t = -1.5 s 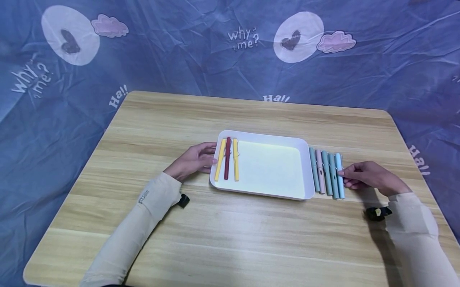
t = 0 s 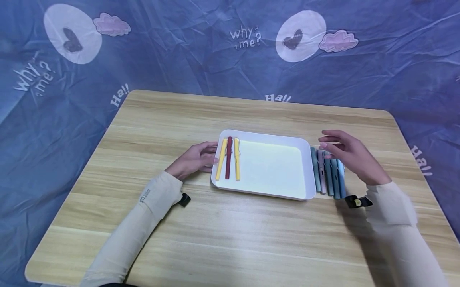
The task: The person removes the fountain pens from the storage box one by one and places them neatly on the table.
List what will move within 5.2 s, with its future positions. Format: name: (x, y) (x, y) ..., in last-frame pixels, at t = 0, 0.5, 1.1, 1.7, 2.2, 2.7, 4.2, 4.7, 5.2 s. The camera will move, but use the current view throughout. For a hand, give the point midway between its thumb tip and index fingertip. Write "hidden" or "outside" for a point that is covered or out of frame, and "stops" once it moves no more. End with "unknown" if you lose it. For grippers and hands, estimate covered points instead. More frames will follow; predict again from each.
yellow fountain pen: (237, 159) (237, 159) (237, 159) (237, 159) (237, 159) (237, 158) (254, 151) (281, 144) (311, 150)
right hand: (329, 138) (296, 131) (259, 139) (248, 152) (246, 155) (245, 155) (259, 150) (285, 143) (317, 148)

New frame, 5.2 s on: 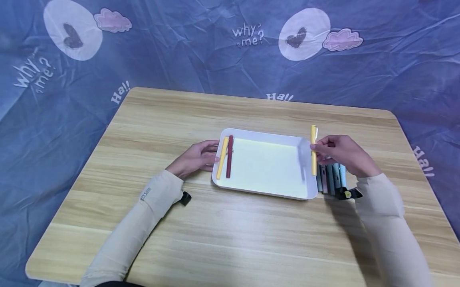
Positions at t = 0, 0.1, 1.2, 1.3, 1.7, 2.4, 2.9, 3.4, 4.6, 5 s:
yellow fountain pen: (313, 150) (323, 153) (352, 173) stops
right hand: (319, 148) (329, 150) (358, 173) (357, 174) (357, 177) (356, 178) (357, 178) (357, 163) (266, 145) (248, 153)

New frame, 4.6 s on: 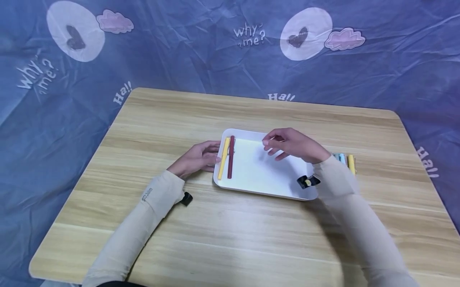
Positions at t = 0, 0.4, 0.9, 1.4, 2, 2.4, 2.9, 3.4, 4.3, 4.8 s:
dark red fountain pen: (231, 157) (231, 157) (231, 157) (232, 157) (239, 155) (239, 155) (246, 154) (272, 144) (338, 154) (362, 168)
right hand: (268, 145) (250, 153) (241, 160) (238, 162) (243, 161) (241, 157) (248, 154) (275, 143) (343, 150) (369, 166)

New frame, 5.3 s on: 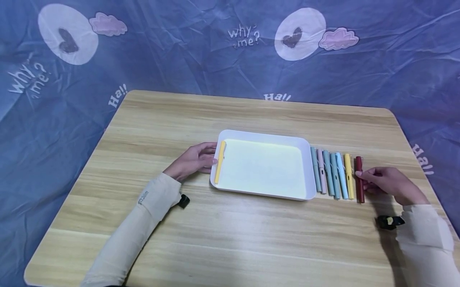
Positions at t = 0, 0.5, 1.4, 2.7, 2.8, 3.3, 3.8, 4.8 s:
dark red fountain pen: (359, 179) (355, 180) (353, 181) (344, 175) stops
right hand: (367, 179) (363, 180) (366, 181) (299, 148) (289, 149) (257, 149) (237, 155) (228, 152)

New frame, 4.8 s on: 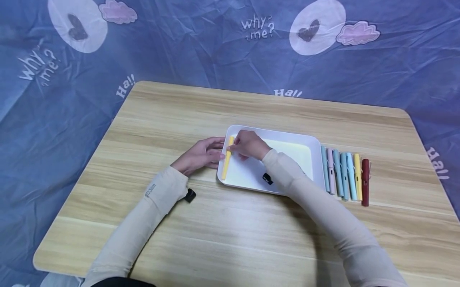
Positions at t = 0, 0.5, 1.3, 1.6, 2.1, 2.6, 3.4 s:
yellow fountain pen: (228, 158) (240, 159) (248, 151) (260, 146) (294, 145) (338, 153) hidden
right hand: (237, 148) (242, 150) (250, 145) (262, 139) (298, 135) (345, 142) unknown

